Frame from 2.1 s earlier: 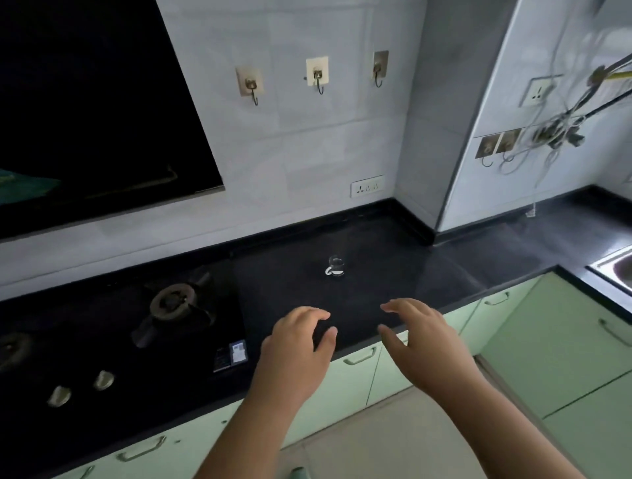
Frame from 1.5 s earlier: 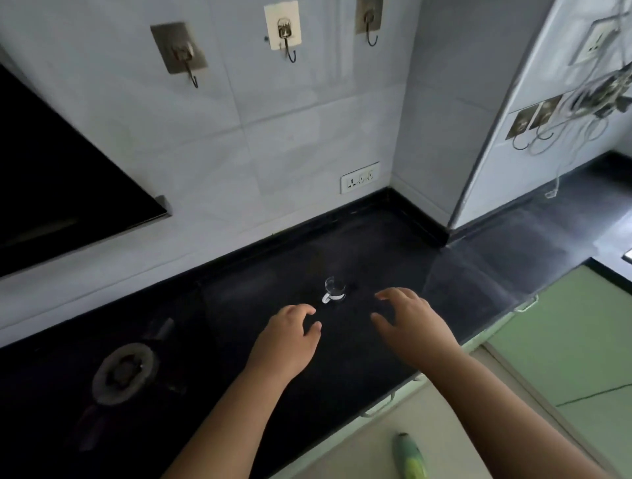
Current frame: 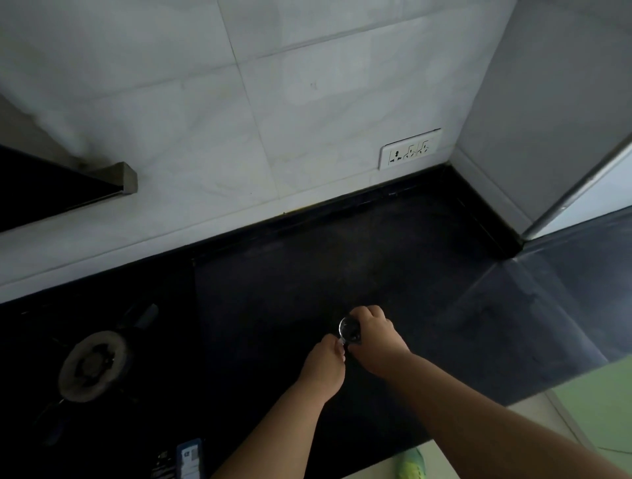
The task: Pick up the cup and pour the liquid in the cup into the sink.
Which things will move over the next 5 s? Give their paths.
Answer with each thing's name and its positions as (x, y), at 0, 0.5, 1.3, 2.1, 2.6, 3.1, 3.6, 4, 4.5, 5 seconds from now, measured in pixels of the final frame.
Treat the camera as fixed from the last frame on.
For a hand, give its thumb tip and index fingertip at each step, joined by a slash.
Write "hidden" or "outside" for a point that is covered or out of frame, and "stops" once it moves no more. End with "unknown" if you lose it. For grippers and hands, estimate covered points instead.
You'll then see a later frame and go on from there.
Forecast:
small clear glass cup: (350, 329) (379, 330) outside hidden hidden hidden hidden hidden outside outside
left hand: (340, 344)/(343, 352) (357, 335)/(362, 355) outside outside unknown
right hand: (350, 343)/(351, 312) (365, 348)/(381, 315) outside unknown

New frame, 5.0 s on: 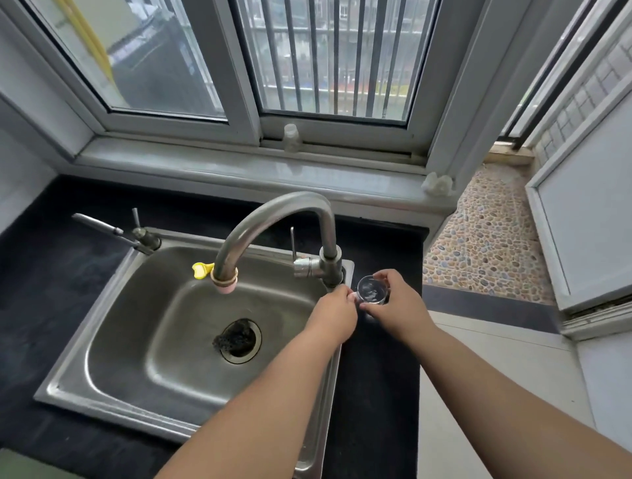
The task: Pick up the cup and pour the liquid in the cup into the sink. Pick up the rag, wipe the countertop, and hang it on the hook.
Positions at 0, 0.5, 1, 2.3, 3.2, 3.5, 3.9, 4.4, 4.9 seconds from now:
left hand: (351, 293)/(352, 302) (345, 299)/(340, 291) (207, 376)/(204, 342) unknown
right hand: (360, 308)/(375, 279) (373, 303)/(391, 266) (290, 359)/(290, 331) unknown

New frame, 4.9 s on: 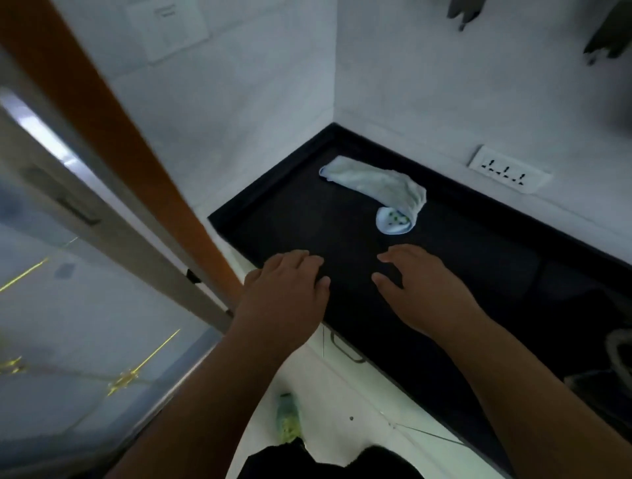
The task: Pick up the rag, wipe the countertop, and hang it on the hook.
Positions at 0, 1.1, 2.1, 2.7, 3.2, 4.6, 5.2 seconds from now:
light blue polka-dot rag: (383, 190) (377, 185) (420, 203) (502, 245) outside hidden hidden
left hand: (326, 274)/(320, 254) (335, 237)/(336, 221) (429, 163)/(426, 149) (497, 262)/(536, 200) outside unknown
right hand: (376, 275)/(380, 255) (367, 235)/(372, 246) (423, 212)/(430, 180) (526, 268)/(550, 243) outside unknown

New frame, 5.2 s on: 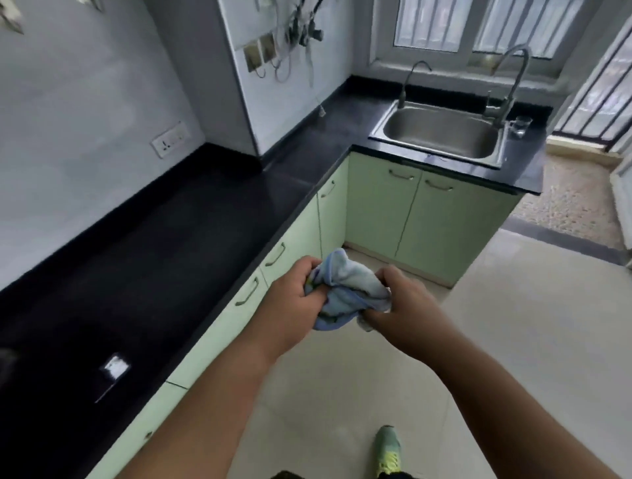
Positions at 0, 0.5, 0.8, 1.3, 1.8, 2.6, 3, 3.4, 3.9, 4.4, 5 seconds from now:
light blue polka-dot rag: (344, 290) (252, 229) (224, 207) (200, 208) (175, 190) (192, 230) (193, 236) (164, 247) (200, 198) (167, 243) (235, 209)
left hand: (328, 283)/(331, 284) (246, 217)/(241, 223) (211, 202)/(209, 206) (165, 223)/(174, 217) (114, 199)/(120, 211) (183, 239)/(173, 241) (191, 233)/(175, 228) (152, 248)/(133, 247) (198, 186)/(188, 183) (154, 246)/(138, 243) (239, 200)/(226, 197)
right hand: (365, 309)/(375, 294) (267, 241)/(269, 226) (234, 222)/(235, 195) (217, 197)/(214, 194) (203, 164)/(196, 161) (215, 214)/(210, 213) (195, 232)/(184, 222) (155, 240)/(144, 233) (201, 184)/(200, 176) (159, 238)/(155, 228) (239, 198)/(234, 185)

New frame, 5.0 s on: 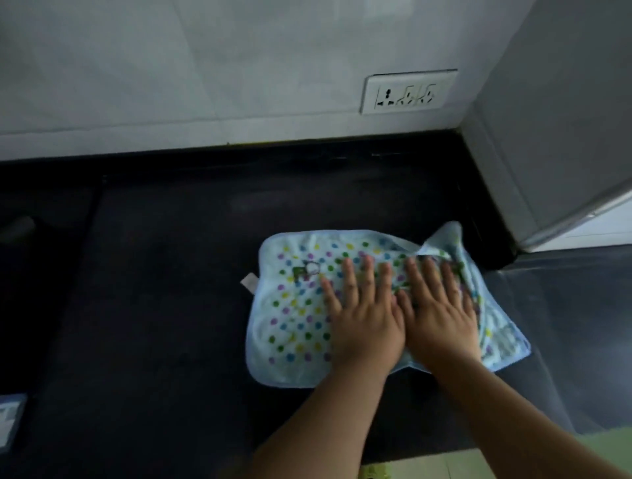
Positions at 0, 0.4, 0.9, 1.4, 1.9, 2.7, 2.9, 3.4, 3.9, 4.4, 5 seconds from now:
light blue polka-dot rag: (377, 301) (348, 284) (188, 275) (294, 258) (310, 334) hidden hidden hidden hidden hidden hidden
left hand: (397, 296)/(384, 262) (322, 273)/(320, 241) (152, 274)/(137, 243) (304, 244)/(292, 216) (292, 337)/(300, 332) unknown
right hand: (402, 292)/(418, 258) (332, 268)/(352, 236) (161, 269)/(172, 236) (313, 242)/(325, 214) (320, 336)/(319, 311) unknown

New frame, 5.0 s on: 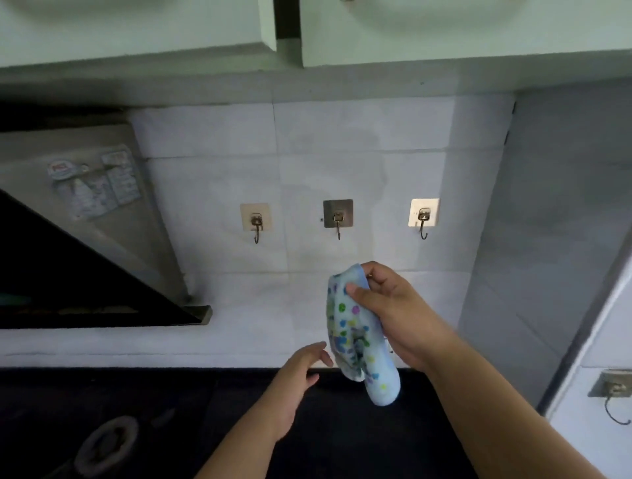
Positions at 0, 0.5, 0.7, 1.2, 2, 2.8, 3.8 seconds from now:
light blue polka-dot rag: (359, 334) (352, 323) (345, 301) (354, 319) (333, 293) (342, 276) (352, 280)
left hand: (321, 356)/(333, 369) (337, 322)/(353, 325) (309, 288)/(312, 282) (325, 298)/(338, 303) (289, 255)/(290, 251) (331, 258)/(334, 255) (318, 286)/(313, 271)
right hand: (351, 288)/(348, 286) (355, 266)/(358, 254) (368, 249)/(373, 244) (387, 243)/(397, 235) (385, 233)/(383, 234) (359, 261)/(356, 262) (383, 275)/(379, 264)

